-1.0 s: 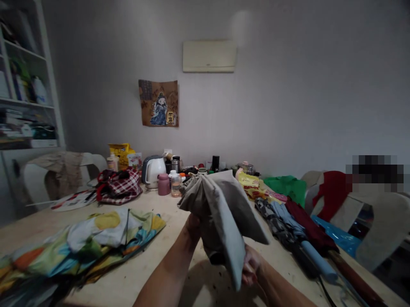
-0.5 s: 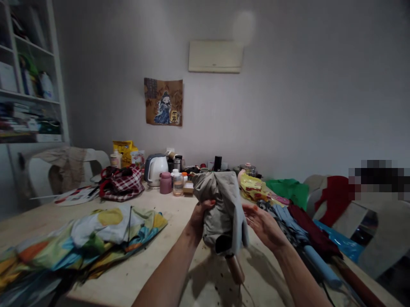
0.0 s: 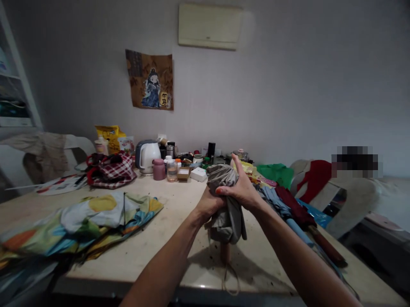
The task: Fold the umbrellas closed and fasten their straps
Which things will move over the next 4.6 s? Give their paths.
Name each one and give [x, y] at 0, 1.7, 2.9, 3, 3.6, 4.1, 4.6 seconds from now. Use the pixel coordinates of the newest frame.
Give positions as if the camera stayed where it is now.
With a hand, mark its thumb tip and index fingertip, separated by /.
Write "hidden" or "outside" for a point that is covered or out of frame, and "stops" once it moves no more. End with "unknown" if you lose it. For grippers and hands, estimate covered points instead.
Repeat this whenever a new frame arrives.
grey folding umbrella: [225, 209] [246, 202] [232, 204] [229, 204] [228, 203] [231, 207] [227, 207]
right hand: [215, 188]/[231, 153] [247, 170]/[261, 154] [230, 166]/[236, 162] [225, 167]/[231, 162] [219, 165]/[223, 162] [222, 165]/[224, 163] [223, 164]/[225, 163]

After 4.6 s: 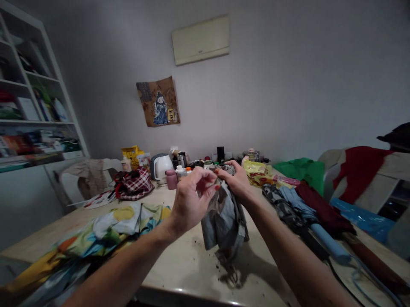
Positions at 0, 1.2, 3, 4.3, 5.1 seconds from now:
grey folding umbrella: [224, 213] [220, 215] [220, 201] stops
left hand: [215, 186]/[217, 186] [197, 198]/[192, 198] [224, 212]/[228, 197] [226, 208]/[210, 189] [208, 204]/[208, 195]
right hand: [215, 170]/[221, 168] [213, 171]/[220, 168] [235, 159]/[224, 155] [216, 183]/[219, 167] [225, 172]/[225, 172]

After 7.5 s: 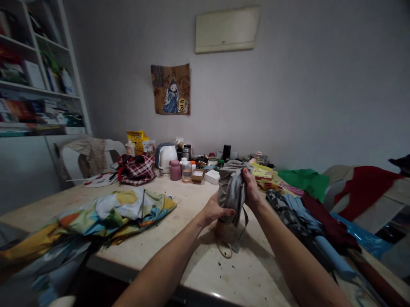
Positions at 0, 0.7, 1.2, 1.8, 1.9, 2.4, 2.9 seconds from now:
grey folding umbrella: [231, 198] [216, 188] [215, 189] [218, 189] [219, 188] [219, 192] [230, 189]
left hand: [237, 214]/[229, 190] [220, 200]/[217, 191] [219, 200]/[217, 191] [229, 205]/[221, 193] [230, 205]/[221, 195] [230, 206]/[226, 200] [235, 217]/[227, 191]
right hand: [243, 169]/[237, 173] [232, 171]/[237, 182] [226, 178]/[235, 165] [213, 186]/[231, 169] [220, 181]/[233, 165] [220, 191]/[218, 176] [234, 173]/[239, 164]

